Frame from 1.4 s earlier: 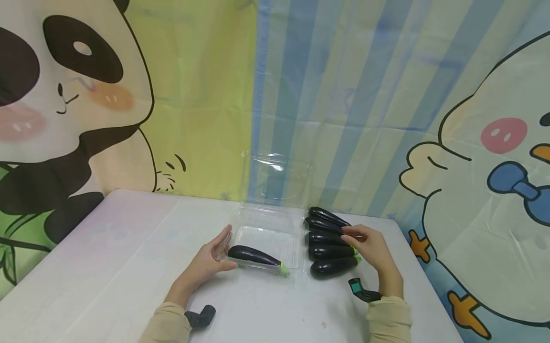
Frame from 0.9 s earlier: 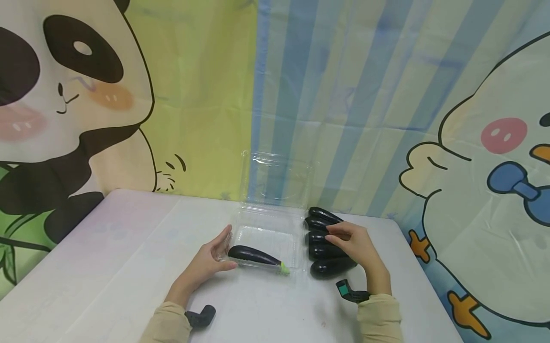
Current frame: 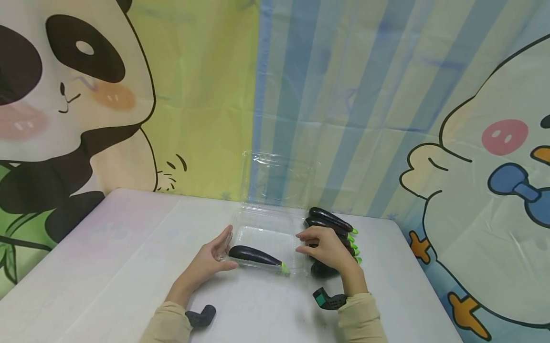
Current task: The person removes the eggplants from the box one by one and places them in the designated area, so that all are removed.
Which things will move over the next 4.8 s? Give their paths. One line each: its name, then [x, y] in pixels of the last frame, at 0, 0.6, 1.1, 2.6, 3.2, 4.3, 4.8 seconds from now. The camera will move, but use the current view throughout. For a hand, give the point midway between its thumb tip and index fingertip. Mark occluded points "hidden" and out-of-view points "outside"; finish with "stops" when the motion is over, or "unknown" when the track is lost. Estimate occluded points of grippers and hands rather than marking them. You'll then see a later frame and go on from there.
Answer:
right hand: [294, 245] [278, 256] [274, 261] [277, 261] [276, 260] [276, 252] [277, 254]

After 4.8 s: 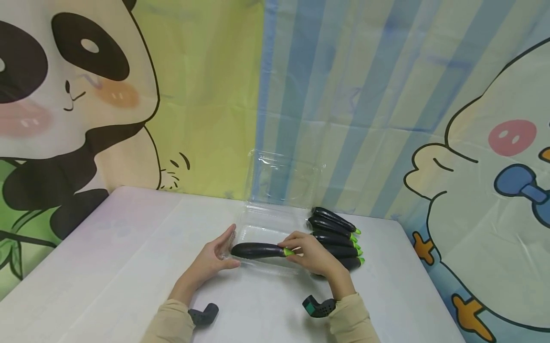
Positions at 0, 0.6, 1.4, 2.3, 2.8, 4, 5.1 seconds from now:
dark purple eggplant with green stem: [260, 251] [260, 249] [260, 248] [262, 247] [267, 244] [311, 228] [350, 231]
right hand: [280, 254] [282, 251] [282, 249] [285, 248] [290, 244] [339, 229] [381, 236]

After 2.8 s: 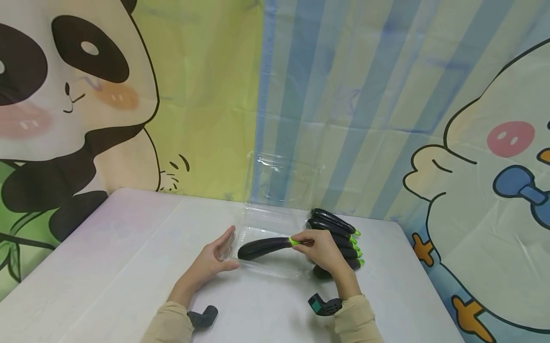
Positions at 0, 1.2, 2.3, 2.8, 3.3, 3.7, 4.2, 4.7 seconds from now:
dark purple eggplant with green stem: [266, 246] [311, 229] [350, 232] [354, 250] [352, 268] [349, 277] [341, 281] [338, 282]
right hand: [290, 246] [338, 231] [381, 237] [383, 250] [375, 265] [370, 271] [364, 275] [362, 279]

